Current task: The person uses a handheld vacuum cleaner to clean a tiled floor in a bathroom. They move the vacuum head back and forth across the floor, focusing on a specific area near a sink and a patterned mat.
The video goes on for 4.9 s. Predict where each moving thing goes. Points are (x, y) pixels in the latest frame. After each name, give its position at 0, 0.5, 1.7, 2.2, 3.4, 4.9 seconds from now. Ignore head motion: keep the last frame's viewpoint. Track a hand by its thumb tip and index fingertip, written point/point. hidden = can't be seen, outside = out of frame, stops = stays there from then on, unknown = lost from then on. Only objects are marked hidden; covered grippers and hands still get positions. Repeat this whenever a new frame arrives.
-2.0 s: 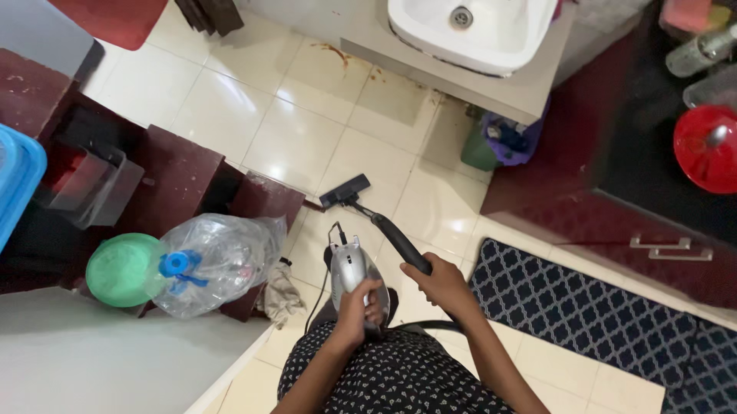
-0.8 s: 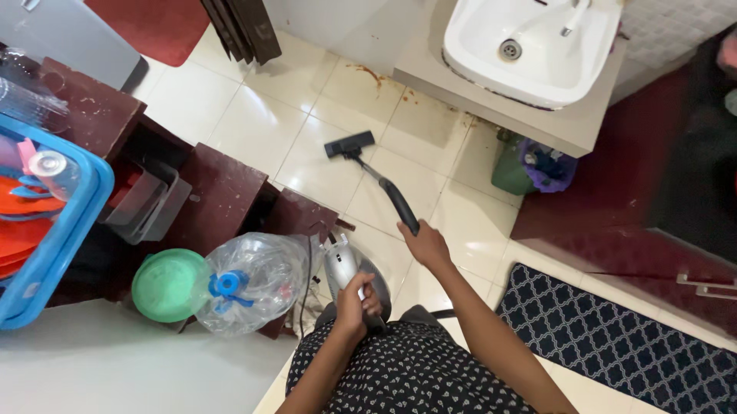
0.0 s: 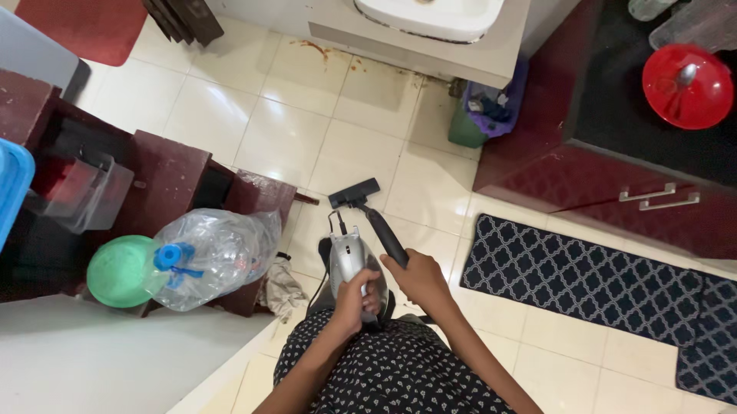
silver handheld vacuum cleaner body: (354, 270) (321, 228) (314, 215) (352, 252) (300, 198) (360, 232)
black vacuum wand with floor nozzle: (374, 217) (339, 165) (347, 138) (377, 196) (343, 111) (386, 173)
left hand: (374, 274)/(367, 290) (340, 226)/(332, 243) (329, 212)/(323, 229) (373, 255)/(364, 270) (313, 196)/(308, 211) (378, 237)/(369, 250)
right hand: (382, 257)/(397, 273) (350, 206)/(365, 221) (358, 176)/(374, 196) (388, 238)/(410, 263) (343, 135)/(350, 153) (392, 210)/(396, 224)

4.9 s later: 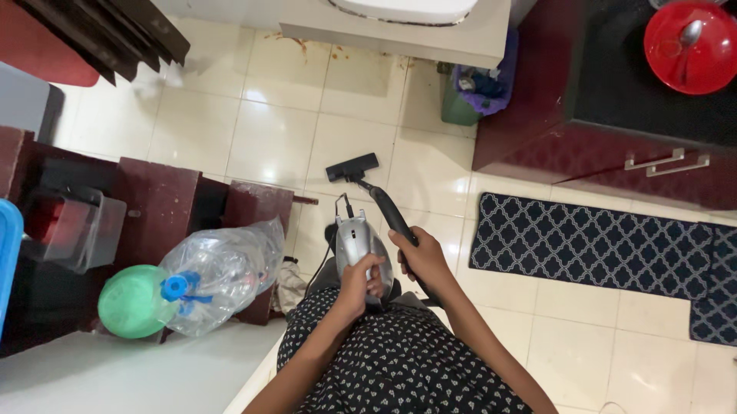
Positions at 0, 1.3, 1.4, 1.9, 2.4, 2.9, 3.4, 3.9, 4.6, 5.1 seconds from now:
silver handheld vacuum cleaner body: (360, 256) (288, 191) (290, 192) (336, 234) (366, 287) (325, 283) (284, 257) (292, 281) (307, 302) (280, 285)
black vacuum wand with floor nozzle: (379, 194) (325, 84) (327, 86) (371, 149) (412, 234) (393, 200) (350, 122) (348, 155) (358, 226) (331, 196)
left hand: (379, 259)/(372, 274) (297, 186)/(295, 202) (300, 187)/(298, 204) (351, 233)/(345, 248) (381, 291)/(375, 306) (338, 282)/(333, 300) (298, 251)/(297, 267) (303, 272)/(302, 290) (320, 297)/(318, 316) (291, 275)/(291, 292)
right hand: (390, 235)/(397, 246) (331, 114)/(343, 133) (334, 118)/(346, 137) (378, 186)/(390, 204) (426, 273)/(439, 288) (412, 232)/(425, 248) (366, 136)/(381, 155) (363, 199)/(379, 199) (389, 266)/(397, 267) (358, 232)/(369, 237)

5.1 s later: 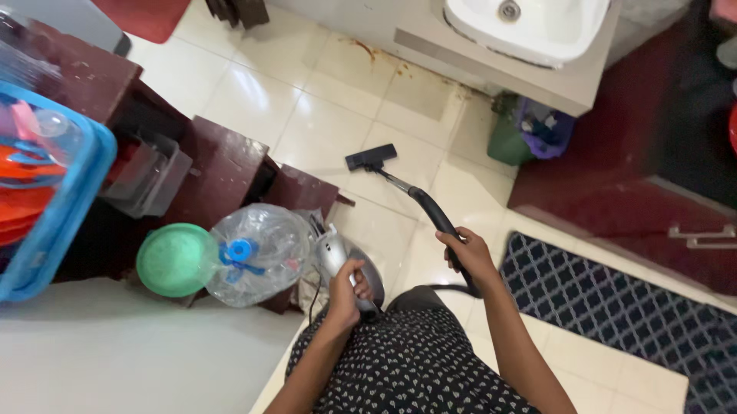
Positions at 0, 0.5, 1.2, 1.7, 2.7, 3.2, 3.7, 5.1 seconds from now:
silver handheld vacuum cleaner body: (346, 269) (343, 255) (362, 232) (347, 257) (365, 328) (414, 376) (411, 371) (381, 255)
black vacuum wand with floor nozzle: (417, 194) (407, 142) (388, 79) (396, 124) (413, 254) (461, 336) (487, 337) (474, 177)
left hand: (359, 262)/(354, 279) (348, 241)/(349, 257) (369, 223)/(373, 239) (349, 248)/(352, 263) (379, 323)/(372, 340) (430, 383)/(418, 397) (426, 379)/(413, 391) (389, 247)/(385, 264)
right hand: (438, 234)/(443, 242) (429, 169)/(432, 188) (395, 97)/(410, 122) (406, 150)/(422, 174) (421, 288)/(436, 316) (464, 388)/(470, 409) (485, 383)/outside (496, 201)/(511, 211)

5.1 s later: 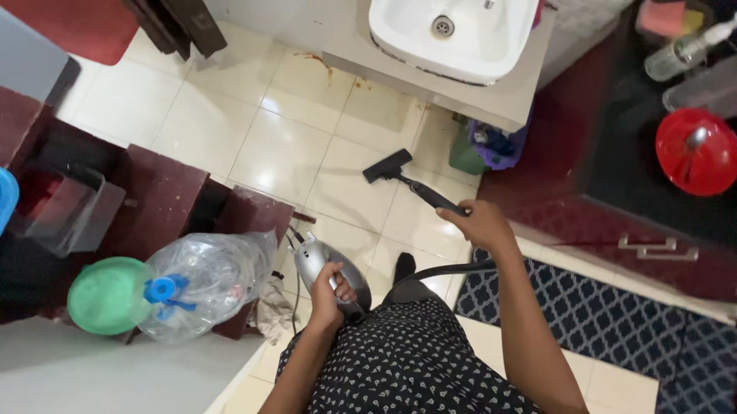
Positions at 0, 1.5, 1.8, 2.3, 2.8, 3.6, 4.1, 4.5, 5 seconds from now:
silver handheld vacuum cleaner body: (329, 274) (318, 288) (318, 310) (355, 360) (404, 394) (391, 325) (390, 289) (416, 295) (444, 319)
black vacuum wand with floor nozzle: (419, 190) (410, 199) (406, 230) (427, 306) (463, 361) (451, 288) (446, 242) (475, 226) (498, 212)
left hand: (338, 265)/(334, 282) (327, 280)/(325, 296) (332, 301)/(326, 317) (372, 356)/(362, 371) (418, 398)/(406, 410) (407, 325)/(394, 336) (406, 289)/(395, 301) (429, 290)/(421, 305) (453, 310)/(449, 325)
right hand: (439, 214)/(458, 222) (415, 232)/(417, 251) (407, 264)/(409, 285) (425, 348)/(424, 367) (457, 409)/outside (447, 325)/(444, 351) (442, 283)/(440, 309) (475, 261)/(477, 284) (496, 248)/(498, 271)

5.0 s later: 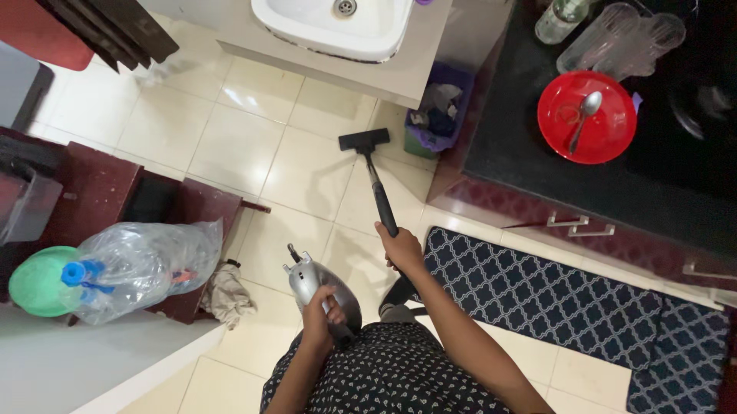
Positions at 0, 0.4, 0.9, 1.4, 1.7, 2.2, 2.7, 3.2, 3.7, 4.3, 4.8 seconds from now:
silver handheld vacuum cleaner body: (322, 297) (312, 309) (255, 332) (264, 359) (272, 380) (246, 361) (255, 310) (282, 346) (309, 344) (282, 295) (279, 291)
black vacuum wand with floor nozzle: (378, 189) (369, 215) (332, 257) (344, 317) (341, 351) (338, 316) (349, 252) (348, 282) (354, 280) (340, 232) (335, 233)
left hand: (332, 288)/(329, 303) (323, 302)/(317, 318) (267, 320)/(261, 335) (274, 340)/(267, 354) (281, 357)/(272, 369) (250, 366)/(265, 369) (262, 310)/(266, 322) (304, 331)/(299, 345) (329, 324)/(333, 339) (306, 281)/(318, 281) (304, 285)/(319, 278)
right hand: (375, 224)/(386, 248) (367, 249)/(377, 273) (328, 293)/(337, 321) (341, 363)/(350, 379) (335, 410)/(343, 410) (328, 362)/(335, 367) (337, 276)/(341, 285) (336, 306)/(342, 319) (341, 301)/(342, 310) (325, 257)/(326, 266) (317, 259)/(320, 272)

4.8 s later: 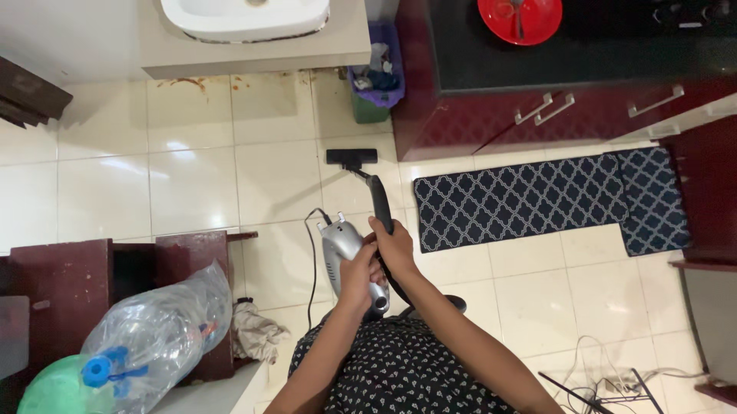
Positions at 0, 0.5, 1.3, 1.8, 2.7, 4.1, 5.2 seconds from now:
silver handheld vacuum cleaner body: (351, 262) (399, 296) (418, 315) (388, 276) (383, 293) (325, 276) (276, 191)
black vacuum wand with floor nozzle: (377, 190) (422, 225) (437, 248) (401, 206) (388, 233) (316, 221) (247, 137)
left hand: (374, 245)/(380, 236) (425, 278)/(424, 283) (443, 298)/(446, 295) (412, 267)/(413, 257) (398, 274)/(400, 277) (338, 250)/(341, 260) (280, 165)/(288, 170)
right hand: (372, 219)/(375, 232) (420, 257)/(419, 265) (435, 280)/(435, 287) (404, 245)/(406, 253) (394, 264)/(400, 270) (334, 244)/(348, 255) (268, 158)/(289, 166)

